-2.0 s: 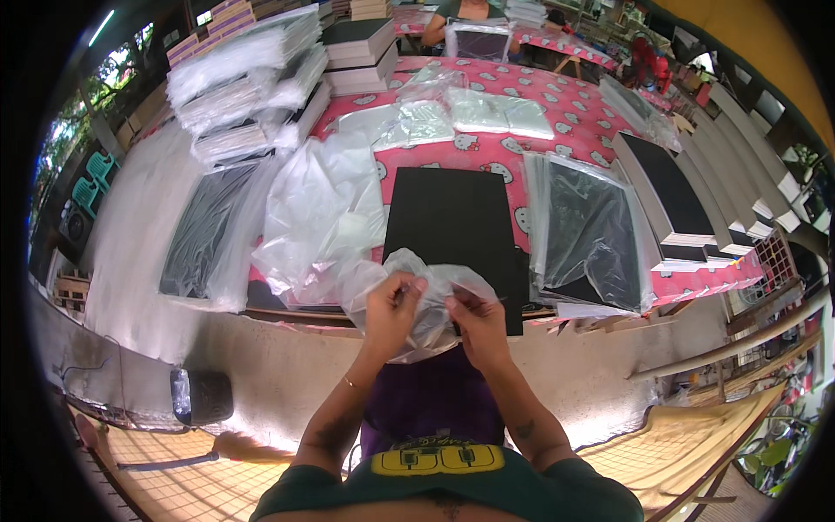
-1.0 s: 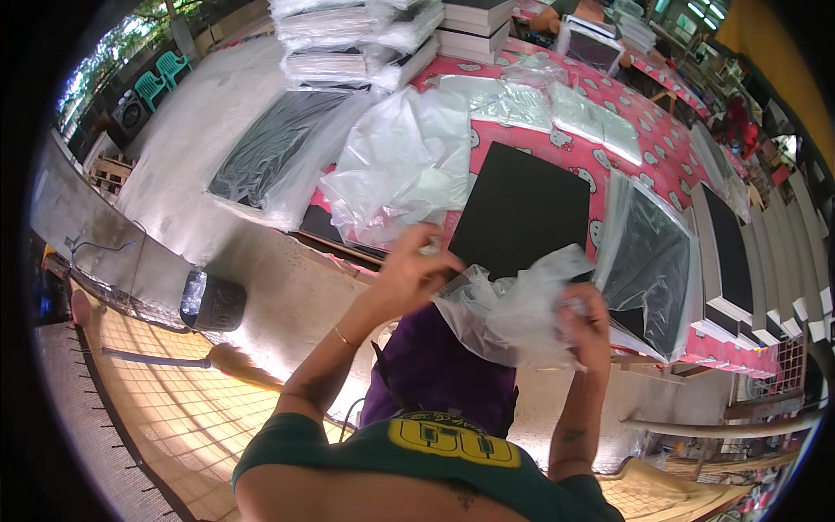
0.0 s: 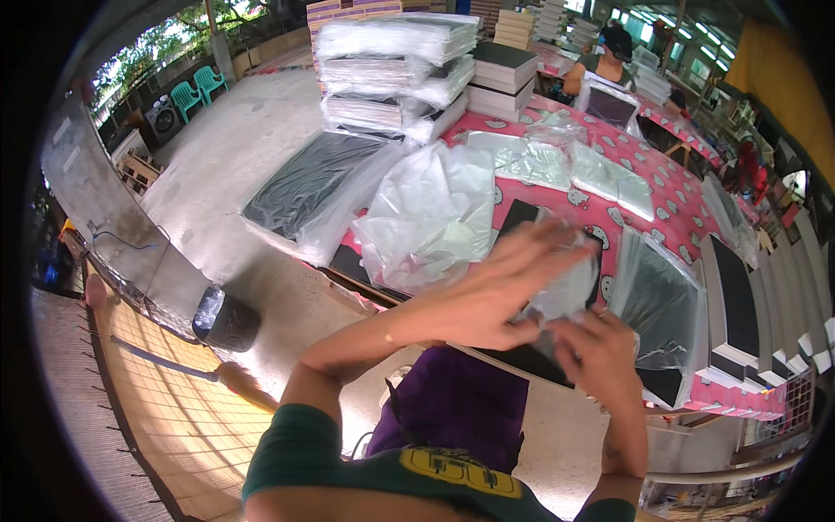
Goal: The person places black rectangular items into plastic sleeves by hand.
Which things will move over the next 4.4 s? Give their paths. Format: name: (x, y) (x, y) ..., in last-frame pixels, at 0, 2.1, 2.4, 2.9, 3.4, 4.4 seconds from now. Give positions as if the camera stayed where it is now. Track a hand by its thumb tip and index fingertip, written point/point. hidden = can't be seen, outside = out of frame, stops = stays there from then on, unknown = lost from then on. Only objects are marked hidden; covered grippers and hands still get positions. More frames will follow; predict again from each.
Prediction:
clear plastic sleeve: (561, 284) (501, 399) (507, 388) (592, 197) (580, 183) (654, 308)
black and white board: (528, 281) (528, 281) (547, 306) (575, 216) (577, 190) (653, 308)
left hand: (540, 297)/(583, 254) (426, 366)/(434, 348) (426, 355)/(438, 330) (447, 173)/(456, 163) (511, 222)/(511, 210) (385, 233)/(387, 233)
right hand: (567, 338)/(570, 326) (558, 424)/(567, 399) (568, 404)/(580, 385) (684, 280)/(678, 255) (618, 299)/(609, 295) (545, 273)/(540, 253)

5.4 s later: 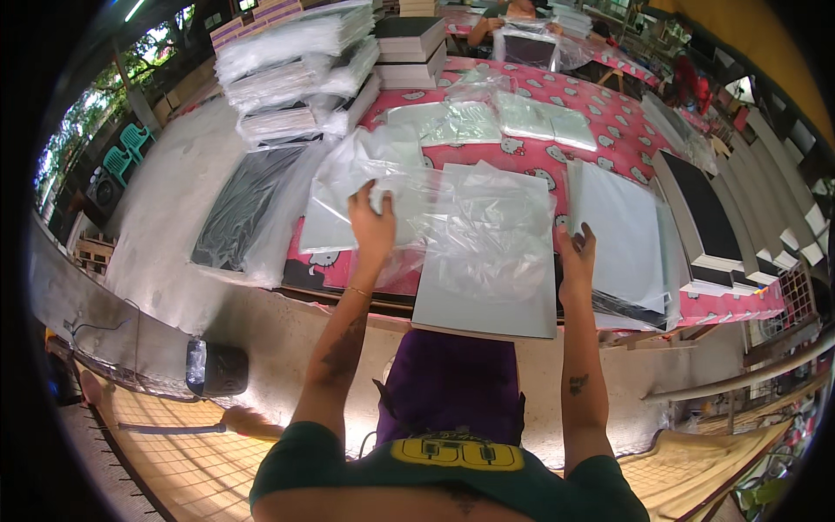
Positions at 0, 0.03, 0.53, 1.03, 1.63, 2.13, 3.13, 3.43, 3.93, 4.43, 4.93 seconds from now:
clear plastic sleeve: (398, 209) (394, 209) (378, 227) (239, 102) (384, 204) (435, 240) (474, 267) (487, 259) (502, 318) (461, 353) (481, 347)
clear plastic sleeve: (489, 228) (489, 228) (475, 238) (525, 221) (518, 218) stops
left hand: (381, 194)/(370, 184) (373, 196)/(361, 187) (338, 210)/(335, 210) (294, 135)/(301, 128) (406, 265)/(399, 260) (449, 274)/(448, 275) (435, 296)/(460, 290) (407, 253)/(397, 248) (425, 302)/(421, 313) (405, 333)/(413, 333) (402, 329)/(413, 312)
right hand: (563, 226)/(581, 222) (559, 228)/(580, 221) (496, 214)/(499, 215) (580, 207)/(573, 204) (423, 251)/(415, 256) (473, 275)/(476, 269) (494, 313)/(484, 276) (568, 288)/(583, 292) (568, 322)/(547, 310) (547, 384)/(527, 381) (552, 356)/(559, 333)

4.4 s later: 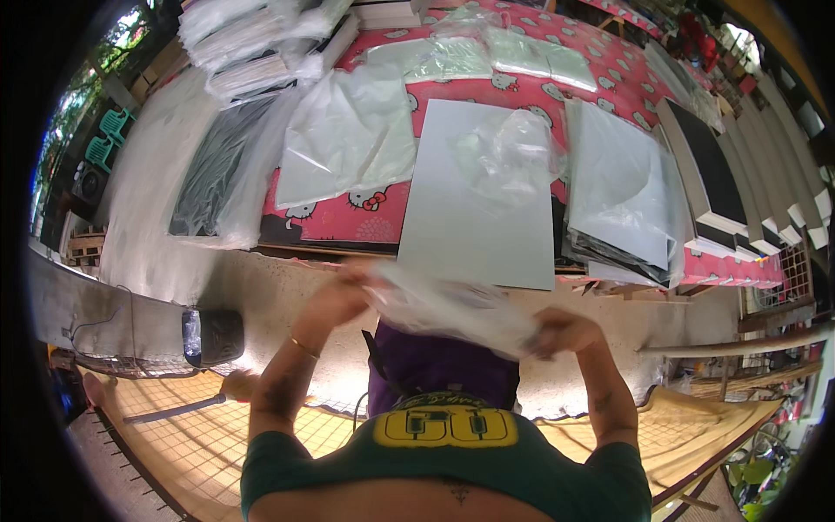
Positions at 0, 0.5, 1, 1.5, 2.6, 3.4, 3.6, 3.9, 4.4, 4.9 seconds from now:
clear plastic sleeve: (450, 311) (473, 300) (478, 313) (485, 93) (615, 124) (630, 178) stops
black and white board: (480, 193) (480, 193) (477, 249) (483, 102) (617, 127) (630, 179) stops
clear plastic sleeve: (509, 155) (509, 155) (509, 155) (509, 155) (509, 155) (503, 190) (496, 197) (524, 178) (508, 171) (521, 210)
left hand: (387, 287)/(398, 286) (388, 280)/(398, 261) (331, 262)/(321, 220) (382, 179)/(389, 169) (504, 205)/(503, 197) (486, 248)/(483, 243) (379, 182)/(383, 184) (455, 149)/(450, 129) (505, 256)/(522, 238) (470, 189)/(459, 195)
right hand: (545, 342)/(524, 337) (550, 309)/(558, 283) (628, 305)/(621, 267) (565, 196)/(559, 187) (666, 203)/(673, 205) (533, 194)/(522, 196) (558, 199)/(551, 198) (541, 217)/(534, 208) (524, 202)/(517, 194) (531, 222)/(517, 214)

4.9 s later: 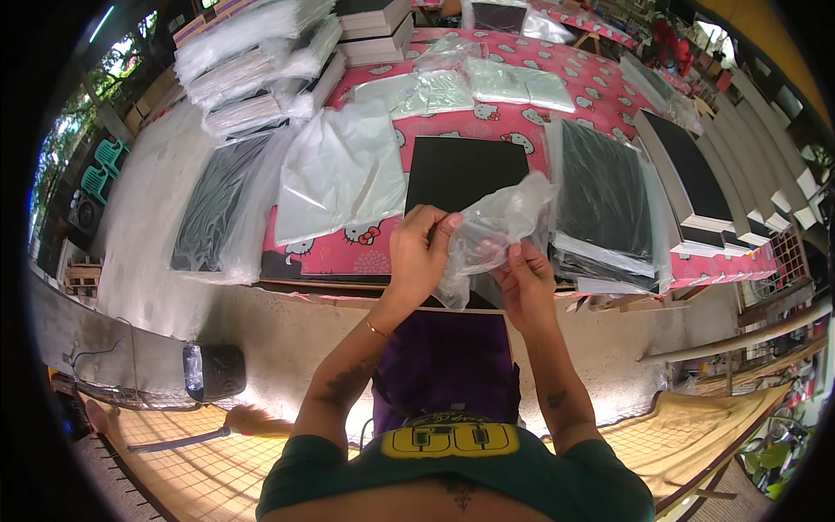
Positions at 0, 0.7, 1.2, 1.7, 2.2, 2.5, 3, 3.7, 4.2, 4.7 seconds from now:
clear plastic sleeve: (493, 235) (455, 226) (447, 255) (442, 262) (491, 320) (500, 319) (471, 315) (464, 338) (442, 112) (452, 115)
black and white board: (467, 209) (467, 209) (467, 209) (467, 209) (467, 209) (467, 209) (467, 209) (453, 256) (435, 124) (448, 116)
left hand: (454, 219)/(445, 226) (414, 220)/(409, 222) (386, 255)/(395, 251) (369, 258)/(373, 230) (390, 321)/(408, 321) (382, 351)/(382, 345) (383, 308)/(390, 284) (364, 331)/(358, 313) (318, 190)/(324, 179) (384, 160)/(382, 150)
right hand: (514, 245)/(500, 239) (492, 248)/(480, 249) (529, 251)/(517, 218) (536, 273)/(543, 270) (547, 299)/(530, 286) (575, 313)/(556, 297) (539, 317)/(542, 296) (551, 332)/(554, 311) (548, 191)/(535, 182) (552, 206)/(538, 214)

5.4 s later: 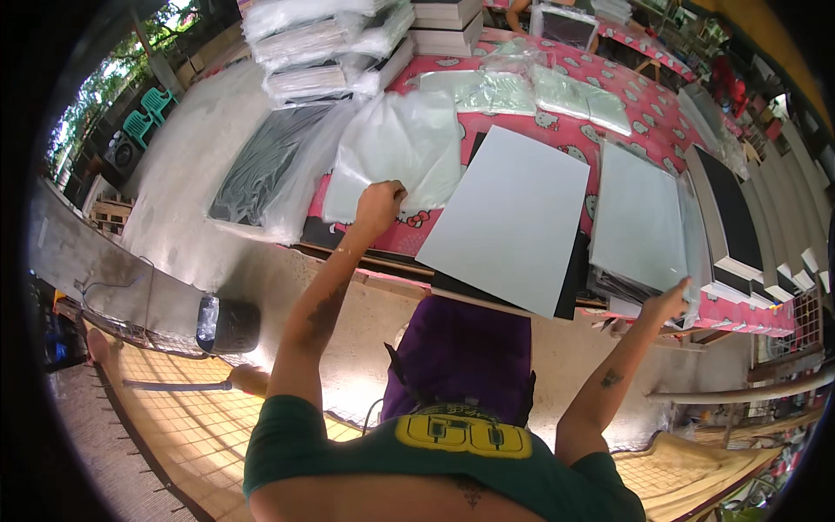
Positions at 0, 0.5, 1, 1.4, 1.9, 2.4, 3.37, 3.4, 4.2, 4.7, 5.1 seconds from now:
black and white board: (509, 219) (530, 221) (535, 222) (535, 222) (535, 222) (535, 222) (526, 264) (528, 275) (537, 108) (663, 165) (651, 227)
clear plastic sleeve: (398, 154) (402, 157) (436, 176) (456, 207) (502, 206) (509, 303) (509, 344) (510, 343) (536, 105) (662, 163) (651, 225)
left hand: (405, 194)/(401, 194) (397, 154)/(401, 159) (466, 206)/(458, 207) (456, 221)/(462, 214) (423, 205)/(405, 187) (441, 272)/(450, 277) (411, 311)/(411, 300) (399, 310)/(401, 295) (471, 153)/(468, 136) (587, 263)/(584, 273) (409, 207)/(406, 204)
right hand: (687, 274)/(692, 286) (483, 277)/(488, 262) (505, 218)/(502, 227) (514, 228)/(509, 211) (583, 256)/(610, 260) (589, 309)/(587, 324) (610, 343)/(607, 326) (622, 350)/(615, 325) (595, 217)/(591, 214) (699, 244)/(697, 238) (706, 277)/(709, 299)

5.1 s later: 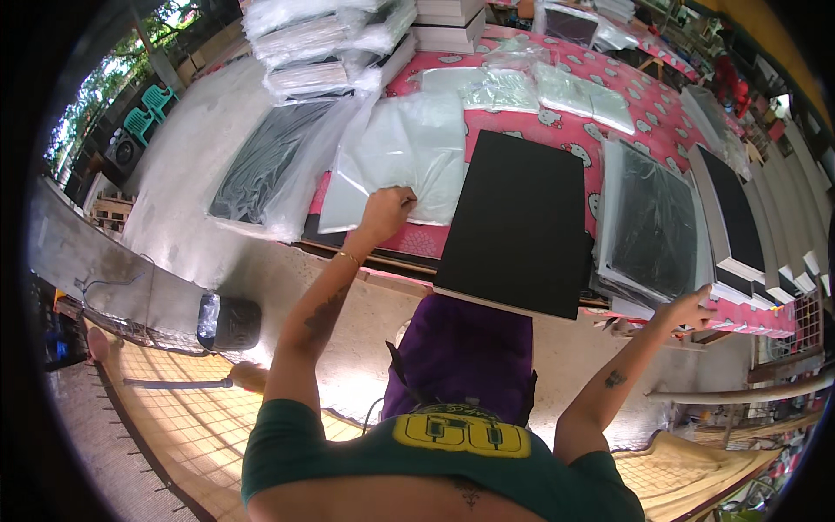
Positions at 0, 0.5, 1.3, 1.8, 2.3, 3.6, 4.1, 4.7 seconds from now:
clear plastic sleeve: (402, 159) (413, 167) (454, 165) (466, 174) (477, 203) (540, 295) (497, 307) (499, 328)
left hand: (414, 204)/(411, 200) (402, 168)/(402, 168) (448, 161)/(438, 169) (445, 158)/(433, 162) (463, 177)/(454, 174) (467, 272)/(474, 267) (427, 265)/(448, 274) (424, 296)/(430, 270)
right hand: (711, 280)/(712, 302) (440, 224)/(442, 212) (508, 174)/(494, 180) (516, 184)/(515, 179) (493, 200)/(491, 185) (613, 291)/(601, 297) (591, 343)/(565, 337) (570, 338)/(576, 323)

